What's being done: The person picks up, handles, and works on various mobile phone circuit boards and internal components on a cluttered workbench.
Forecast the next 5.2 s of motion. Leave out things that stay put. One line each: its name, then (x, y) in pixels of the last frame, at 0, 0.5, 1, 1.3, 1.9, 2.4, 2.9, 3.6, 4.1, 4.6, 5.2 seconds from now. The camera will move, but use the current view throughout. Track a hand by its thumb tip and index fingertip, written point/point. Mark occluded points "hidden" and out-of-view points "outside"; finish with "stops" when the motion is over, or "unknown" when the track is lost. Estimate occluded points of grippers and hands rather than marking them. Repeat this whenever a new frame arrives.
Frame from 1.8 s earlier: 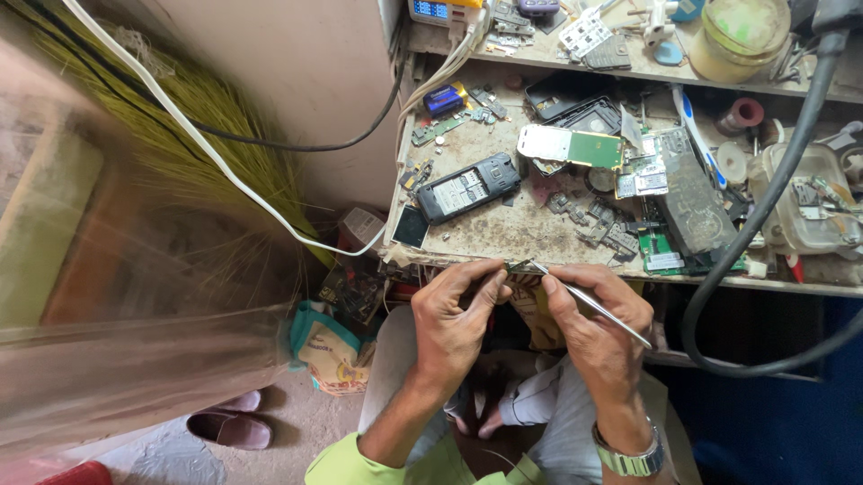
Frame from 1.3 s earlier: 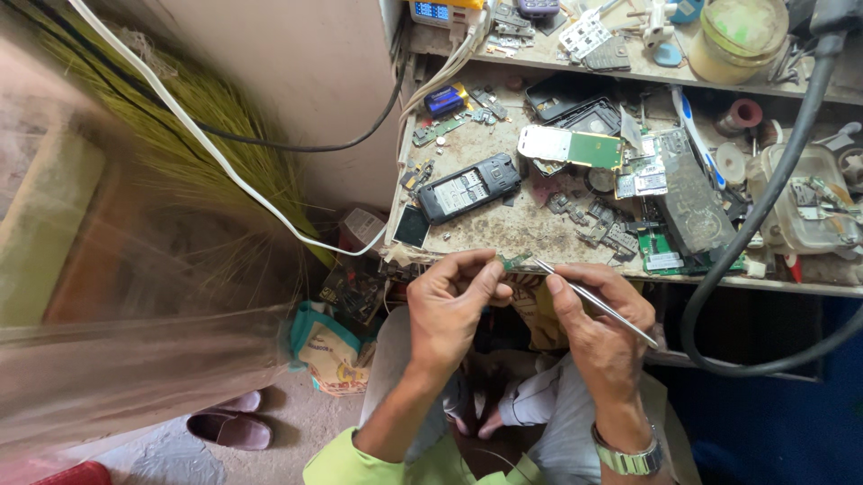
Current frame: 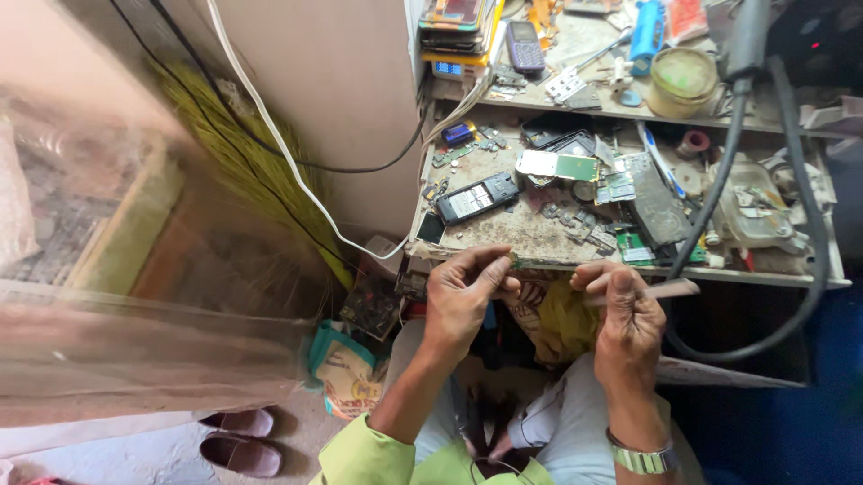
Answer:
metal tweezers: (650, 292) (625, 328) (642, 364) (835, 249) (845, 201) (576, 251) (583, 251) (613, 243) (580, 289) (581, 295) (578, 298)
tiny green circuit board piece: (512, 259) (549, 321) (579, 336) hidden hidden hidden hidden hidden hidden hidden hidden
dark narrow circuit board: (494, 136) (494, 136) (494, 136) (494, 136) (494, 136) (494, 136) (505, 135) (525, 134) (535, 279) (533, 297) (530, 301)
left hand: (503, 264)/(508, 250) (528, 323)/(534, 300) (559, 324)/(564, 299) (531, 323)/(532, 297) (481, 331)/(486, 315) (433, 168)/(431, 157) (483, 139)/(487, 138) (519, 142)/(519, 139) (525, 276)/(523, 275) (519, 306)/(522, 281) (515, 309)/(519, 289)
right hand: (611, 277)/(586, 285) (576, 327)/(567, 320) (599, 352)/(603, 337) (774, 240)/(780, 239) (792, 203)/(803, 200) (565, 251)/(572, 237) (570, 248)/(573, 234) (594, 250)/(594, 239) (553, 299)/(551, 277) (558, 309)/(548, 286) (558, 310)/(547, 296)

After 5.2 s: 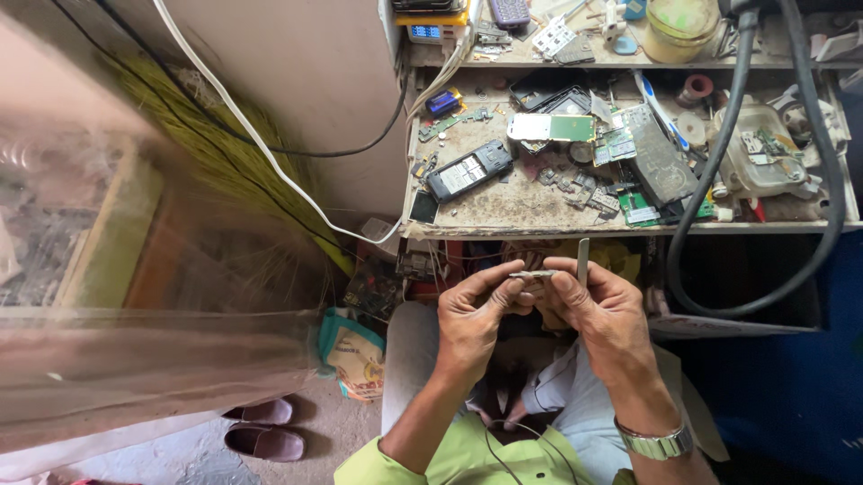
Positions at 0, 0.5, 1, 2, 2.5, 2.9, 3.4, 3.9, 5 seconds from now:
dark narrow circuit board: (533, 273) (532, 284) (533, 284) (492, 264) (492, 266) (490, 266) (436, 221) (425, 161) hidden
left hand: (517, 283)/(520, 262) (515, 292)/(522, 282) (510, 291)/(519, 285) (488, 290)/(477, 270) (489, 292)/(478, 278) (486, 293)/(475, 278) (433, 248)/(424, 234) (424, 179)/(413, 165) (437, 136)/(431, 129)
right hand: (562, 279)/(550, 266) (563, 285)/(557, 299) (565, 282)/(551, 294) (574, 275)/(557, 281) (567, 278)/(550, 280) (565, 278)/(548, 281) (568, 277)/(553, 280) (569, 274)/(554, 279) (572, 270)/(557, 274)

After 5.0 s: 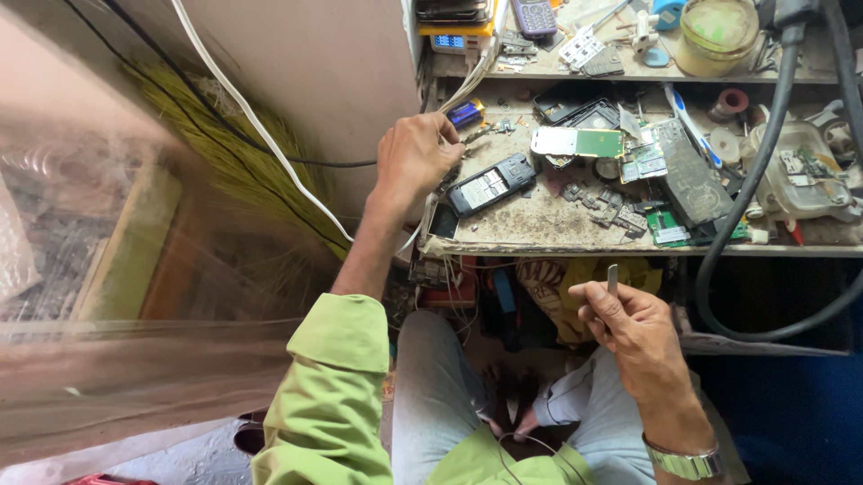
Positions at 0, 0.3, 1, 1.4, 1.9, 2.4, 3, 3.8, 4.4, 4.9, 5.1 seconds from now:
metal tweezers: (612, 280) (614, 283) (624, 296) (623, 299) (618, 303) (619, 301) (620, 304) (627, 310) (620, 309) (636, 297) (637, 295)
long green circuit board: (472, 136) (498, 129) (571, 296) (569, 298) (566, 294) (554, 313) (550, 315) (559, 325) (558, 327) (563, 305) (568, 304)
left hand: (457, 149)/(451, 142) (487, 153)/(482, 155) (551, 307)/(556, 313) (546, 311)/(557, 313) (547, 318)/(550, 304) (535, 318)/(533, 304) (533, 319)/(527, 309) (529, 328)/(535, 326) (532, 338)/(538, 331) (452, 194)/(446, 176) (453, 176)/(445, 159)
right hand: (593, 290)/(577, 294) (594, 292)/(579, 294) (587, 304)/(579, 302) (587, 306)/(577, 306) (583, 307)/(570, 303) (583, 305)/(562, 302) (583, 312)/(566, 308) (590, 294)/(582, 321) (582, 297)/(575, 323) (591, 292)/(583, 296) (594, 292)/(588, 294)

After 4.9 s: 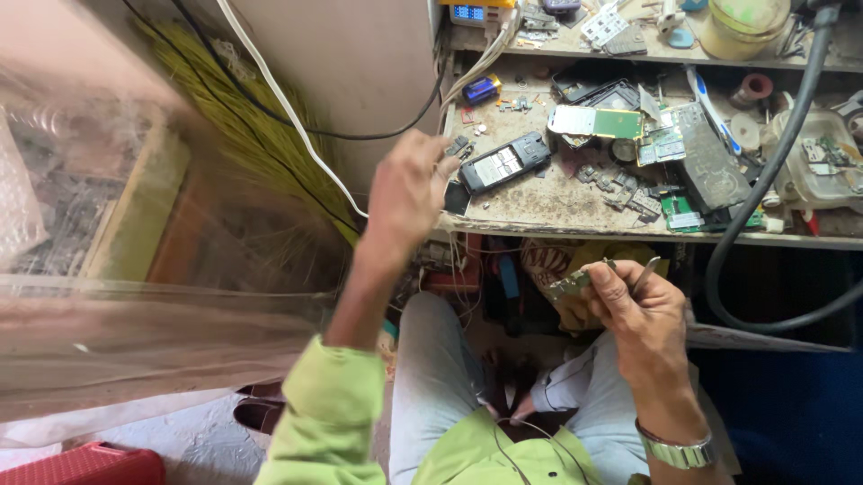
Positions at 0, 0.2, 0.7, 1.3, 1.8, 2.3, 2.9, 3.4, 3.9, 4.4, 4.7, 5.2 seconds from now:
metal tweezers: (643, 278) (644, 276) (645, 276) (571, 284) (485, 337) (574, 325) (617, 316) (628, 317) (660, 282) (659, 326) (672, 322) (667, 319)
dark narrow circuit board: (456, 145) (456, 145) (455, 142) (482, 279) (438, 356) hidden hidden hidden hidden hidden hidden hidden
long green circuit board: (569, 283) (574, 283) (575, 283) (516, 304) (462, 345) hidden hidden hidden hidden hidden hidden hidden
small green notched circuit board: (515, 105) (515, 105) (515, 105) (515, 105) (515, 105) (515, 105) (515, 105) (515, 105) (515, 105) (515, 105) (515, 105) (528, 145)
left hand: (461, 167)/(456, 149) (462, 150)/(455, 133) (465, 154)/(456, 146) (481, 279)/(488, 259) (448, 357)/(453, 341) (385, 272)/(376, 274) (391, 266)/(382, 277) (377, 287)/(373, 286) (407, 288)/(402, 282) (503, 105)/(500, 112) (499, 107)/(500, 114) (511, 105)/(509, 112)
right hand: (598, 271)/(590, 275) (601, 271)/(594, 273) (601, 272)/(595, 274) (540, 291)/(532, 295) (467, 350)/(473, 348) (550, 334)/(559, 348) (590, 324)/(589, 327) (600, 324)/(604, 335) (621, 284)/(619, 272) (625, 327)/(619, 320) (638, 324)/(631, 317) (632, 319)/(625, 312)

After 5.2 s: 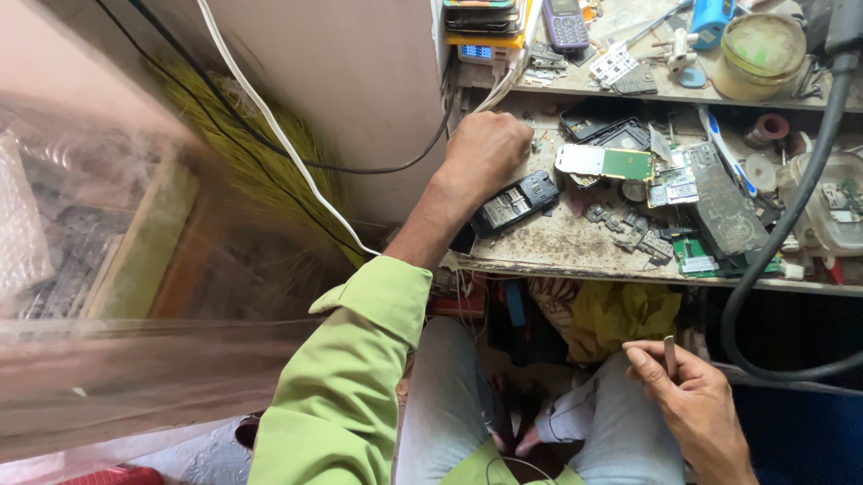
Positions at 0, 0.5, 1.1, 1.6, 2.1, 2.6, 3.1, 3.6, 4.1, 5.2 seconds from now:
metal tweezers: (670, 358) (638, 327) (615, 326) (606, 331) (599, 345) (604, 330) (605, 328) (608, 330) (607, 327) (623, 334)
small green notched circuit board: (534, 180) (546, 233) (557, 324) (548, 329) (545, 334) (550, 321) (550, 322) (553, 322) (546, 321) (554, 336)
left hand: (515, 142)/(513, 148) (539, 232)/(530, 256) (540, 323)/(554, 333) (534, 327)/(547, 336) (533, 327)/(541, 343) (538, 336)/(545, 338) (536, 334)/(545, 340) (539, 337)/(546, 338) (536, 333)/(539, 341) (532, 327)/(538, 338)
right hand: (635, 357)/(628, 348) (605, 329)/(597, 318) (577, 333)/(569, 312) (569, 337)/(561, 315) (560, 344)/(557, 330) (568, 329)/(558, 336) (571, 330)/(561, 335) (572, 331)/(561, 336) (575, 328)/(558, 329) (578, 341)/(571, 325)

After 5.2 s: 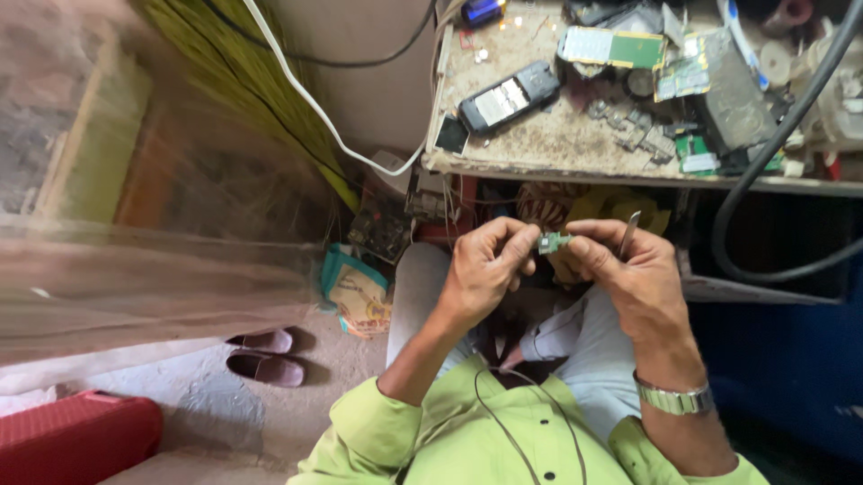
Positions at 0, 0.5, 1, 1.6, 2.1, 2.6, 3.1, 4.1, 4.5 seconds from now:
metal tweezers: (627, 236) (632, 234) (632, 239) (623, 240) (621, 243) (615, 245) (623, 190) (644, 150) (656, 156)
small green notched circuit board: (553, 242) (554, 231) (555, 233) (550, 237) (546, 234) (542, 237) (397, 222) hidden hidden
left hand: (530, 232)/(535, 245) (535, 241)/(543, 240) (535, 240)/(543, 240) (532, 244)/(539, 243) (525, 238)/(535, 245) (525, 244)/(532, 244) (394, 231)/(397, 231) (386, 236)/(375, 244) (390, 247)/(382, 249)
right hand: (579, 245)/(572, 230) (580, 240)/(578, 223) (579, 246)/(577, 229) (573, 249)/(571, 235) (570, 250)/(567, 237) (564, 255)/(563, 240) (583, 187)/(599, 176) (589, 156)/(609, 158) (599, 163)/(620, 165)

